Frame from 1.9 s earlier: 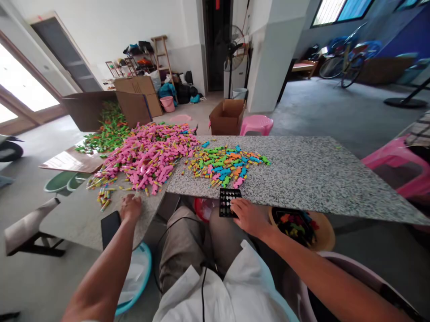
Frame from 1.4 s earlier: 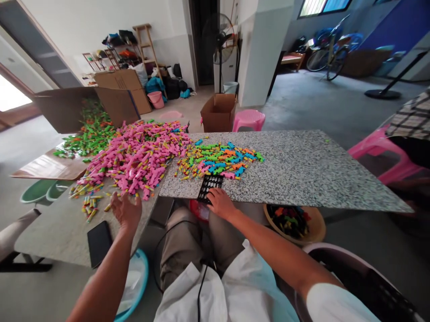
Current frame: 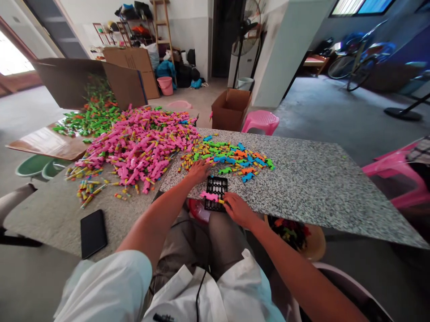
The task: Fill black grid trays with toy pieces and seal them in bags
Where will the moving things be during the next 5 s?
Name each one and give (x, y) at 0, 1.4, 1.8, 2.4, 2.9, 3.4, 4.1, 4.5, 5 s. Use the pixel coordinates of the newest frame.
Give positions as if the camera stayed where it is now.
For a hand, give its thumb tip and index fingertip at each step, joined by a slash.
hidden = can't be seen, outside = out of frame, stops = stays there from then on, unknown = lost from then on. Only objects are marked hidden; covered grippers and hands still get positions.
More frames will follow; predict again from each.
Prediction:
black grid tray: (216, 192) (216, 192) (216, 192) (222, 195) (224, 198) (224, 200) (204, 194) stops
pink toy piece with yellow tip: (212, 197) (243, 180) (291, 180) (229, 166) (220, 169) (216, 169) (206, 165) (222, 165) (212, 171)
left hand: (209, 171)/(212, 165) (211, 223)/(210, 228) unknown
right hand: (225, 204)/(221, 202) (247, 195)/(243, 193) (292, 201)/(285, 199) (222, 175)/(222, 179) (215, 178)/(216, 181) (213, 179)/(215, 181) (207, 170)/(208, 173) (218, 176)/(217, 175) (198, 183)/(200, 180)

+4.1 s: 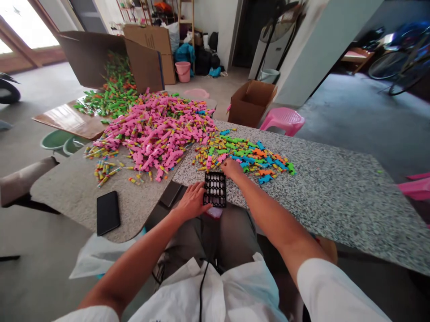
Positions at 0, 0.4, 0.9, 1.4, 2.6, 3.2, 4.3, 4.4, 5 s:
black grid tray: (215, 190) (216, 189) (216, 190) (216, 191) (216, 190) (217, 192) (214, 188) (213, 189) (205, 191)
pink toy piece with yellow tip: (222, 160) (240, 162) (229, 168) (217, 168) (211, 166) (211, 166) (209, 164) (206, 163) (197, 169)
pink toy piece with yellow tip: hidden (221, 159) (221, 159) (221, 159) (223, 158) (229, 172) (214, 172) (212, 173) (201, 177)
left hand: (211, 205)/(207, 194) (213, 207)/(209, 194) (214, 207)/(209, 194) (214, 207)/(209, 195) (213, 190)/(209, 184) (214, 180)/(211, 181) (211, 179)/(210, 179) (209, 179)/(209, 179) (200, 182)/(199, 183)
right hand: (223, 166)/(223, 169) (234, 174)/(233, 172) (213, 178)/(215, 176) (211, 178)/(212, 180) (220, 162)/(220, 167) (223, 179)/(223, 180) (214, 184)/(214, 183) (214, 184)/(213, 183) (217, 145)/(215, 146)

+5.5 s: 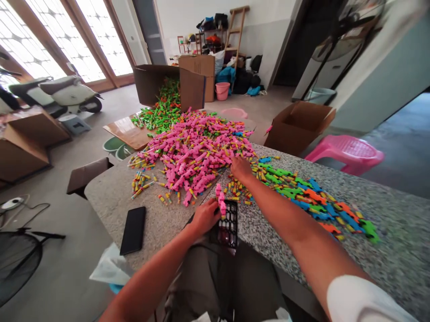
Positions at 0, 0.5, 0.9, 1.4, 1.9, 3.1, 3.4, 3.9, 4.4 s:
black grid tray: (226, 224) (216, 213) stops
pink toy piece with yellow tip: (219, 192) (209, 185) (209, 185) (208, 186) (213, 186) stops
pink toy piece with yellow tip: (222, 205) (212, 195) (212, 194) (211, 195) (215, 195) stops
pink toy piece with yellow tip: (230, 160) (259, 209) (260, 217) (254, 197) (237, 214) (221, 212) stops
left hand: (220, 212)/(220, 212) (209, 204)/(209, 202) (210, 202)/(209, 200) stops
right hand: (233, 164)/(232, 160) (264, 214)/(264, 209) (258, 204)/(247, 198) (260, 203)/(261, 204) (223, 217)/(224, 215) (222, 218)/(221, 218) (223, 166)/(224, 161) (229, 186)/(232, 187) unknown

